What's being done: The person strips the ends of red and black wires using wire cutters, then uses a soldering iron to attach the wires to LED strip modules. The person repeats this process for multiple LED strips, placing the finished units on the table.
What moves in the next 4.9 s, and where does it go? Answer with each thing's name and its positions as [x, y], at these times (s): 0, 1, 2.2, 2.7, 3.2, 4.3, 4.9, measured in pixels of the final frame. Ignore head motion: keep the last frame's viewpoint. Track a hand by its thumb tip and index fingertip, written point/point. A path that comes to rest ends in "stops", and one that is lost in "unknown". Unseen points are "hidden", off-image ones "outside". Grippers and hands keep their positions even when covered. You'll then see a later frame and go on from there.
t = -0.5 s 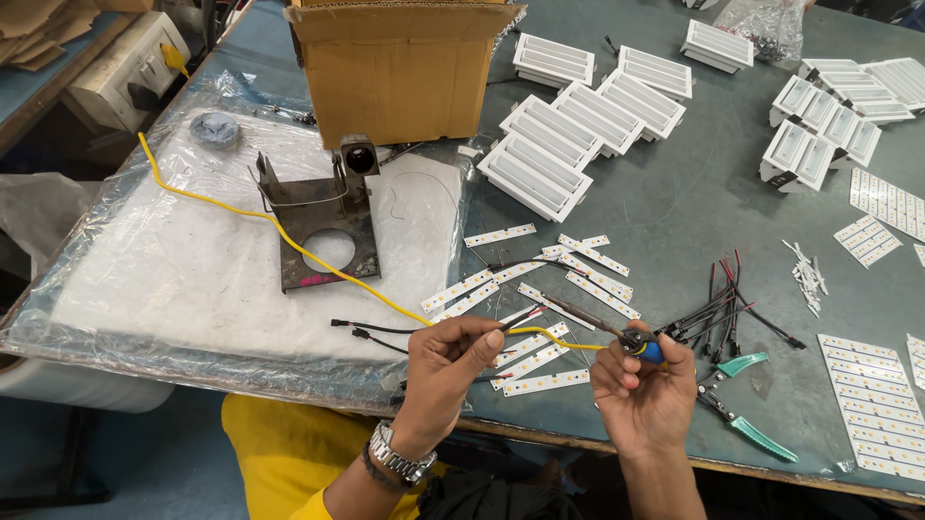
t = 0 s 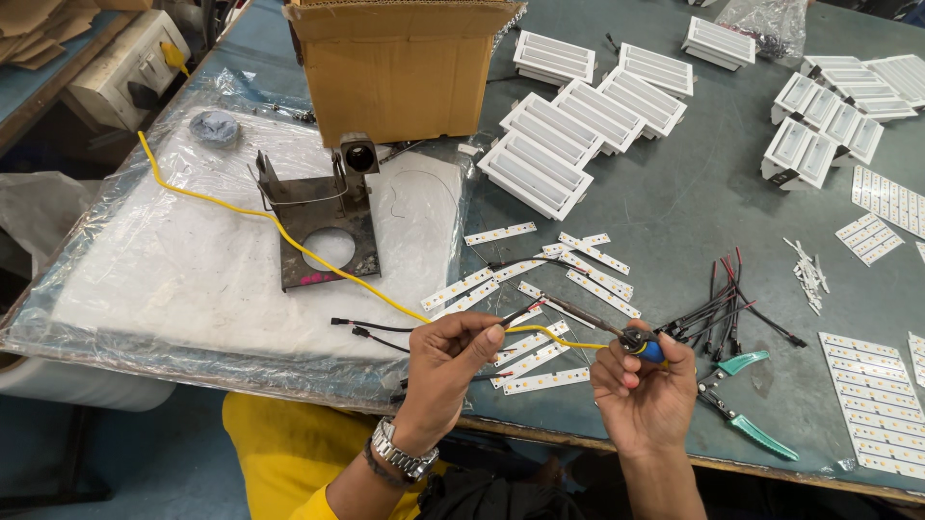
soldering iron with blue and yellow handle: [624, 339] [650, 338] [583, 318] [581, 322] [602, 363] [654, 354] [653, 353]
red and black wire with connector: [509, 321] [512, 280] [498, 279] stops
red and black wire with connector: [379, 326] [379, 326] hidden hidden hidden [282, 270] [292, 238]
left hand: [495, 336]/[501, 325] [495, 276]/[509, 267] unknown
right hand: [668, 337]/[635, 327] [692, 338]/[662, 331] [628, 325]/[598, 311] [626, 328]/[594, 315] [650, 368]/[616, 355] [695, 357]/[664, 353] [696, 351]/[658, 345]

